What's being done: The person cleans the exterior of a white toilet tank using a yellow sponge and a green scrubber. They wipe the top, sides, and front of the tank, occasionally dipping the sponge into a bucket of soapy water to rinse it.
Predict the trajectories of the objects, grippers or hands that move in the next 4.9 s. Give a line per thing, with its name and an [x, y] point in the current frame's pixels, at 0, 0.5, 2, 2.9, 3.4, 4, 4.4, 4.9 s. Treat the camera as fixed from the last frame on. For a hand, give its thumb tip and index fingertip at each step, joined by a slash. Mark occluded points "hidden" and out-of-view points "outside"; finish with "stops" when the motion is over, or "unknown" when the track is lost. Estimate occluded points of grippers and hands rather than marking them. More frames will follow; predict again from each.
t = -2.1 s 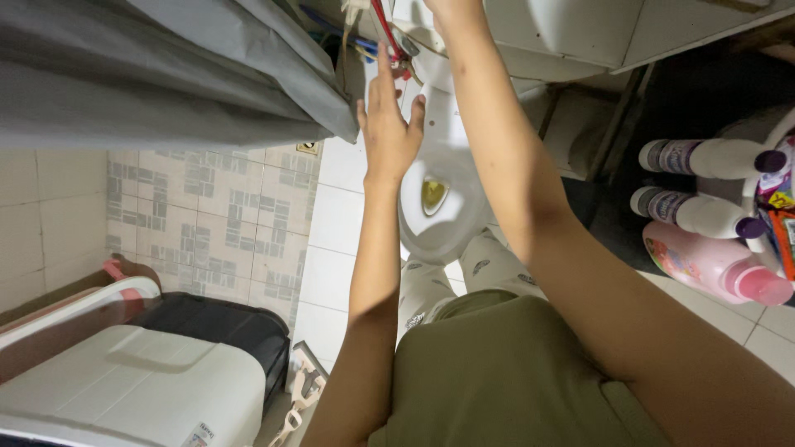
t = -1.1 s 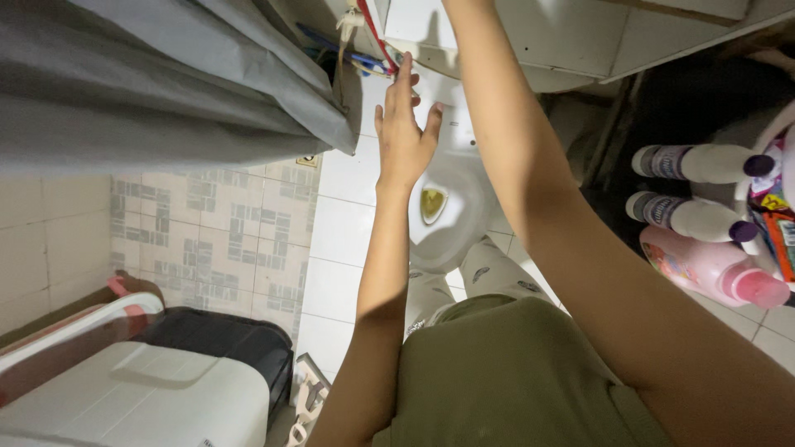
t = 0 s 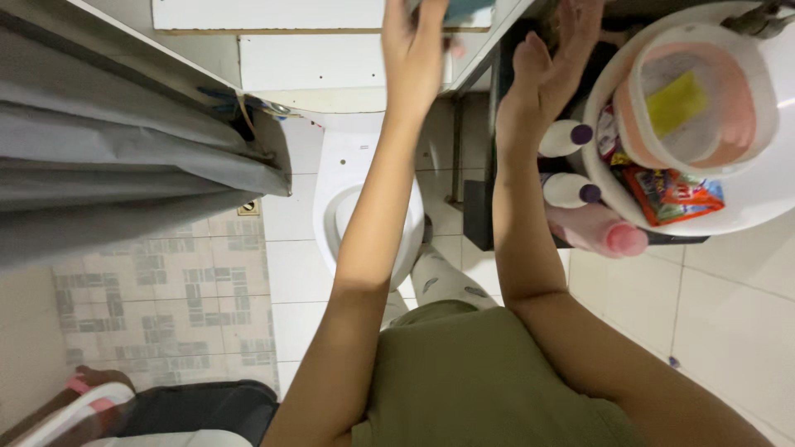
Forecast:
green scrubber sponge: [467, 10] outside hidden [417, 112] [331, 69] [303, 86] [415, 84] [422, 100]
right hand: [529, 47]/[585, 5] [523, 16]/outside [530, 8]/outside [420, 123]/[442, 87] [324, 91]/[331, 49] [311, 107]/[313, 61] [409, 99]/[432, 64] [440, 121]/[445, 100]

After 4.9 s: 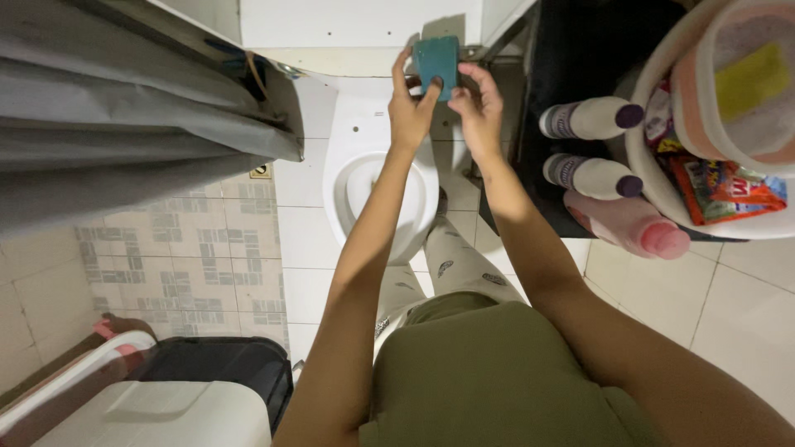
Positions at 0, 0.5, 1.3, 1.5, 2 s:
green scrubber sponge: [436, 66] [434, 1] [457, 23] [464, 30] [479, 45]
left hand: [438, 80]/[406, 45] [445, 1]/outside outside outside [485, 66]/[467, 31]
right hand: [454, 91]/[462, 67] [499, 62]/[528, 32] [505, 29]/outside [505, 29]/[514, 3] [506, 21]/[511, 0]

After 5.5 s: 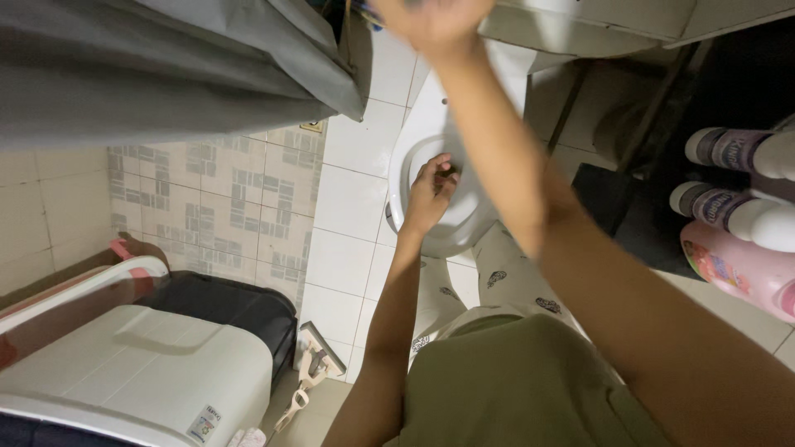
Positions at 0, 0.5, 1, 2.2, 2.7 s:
green scrubber sponge: hidden hidden outside [384, 39] [490, 17]
left hand: [455, 178]/[448, 156] [447, 175]/[443, 150] [436, 165]/[430, 142] [392, 55]/[351, 47] [510, 20]/[464, 29]

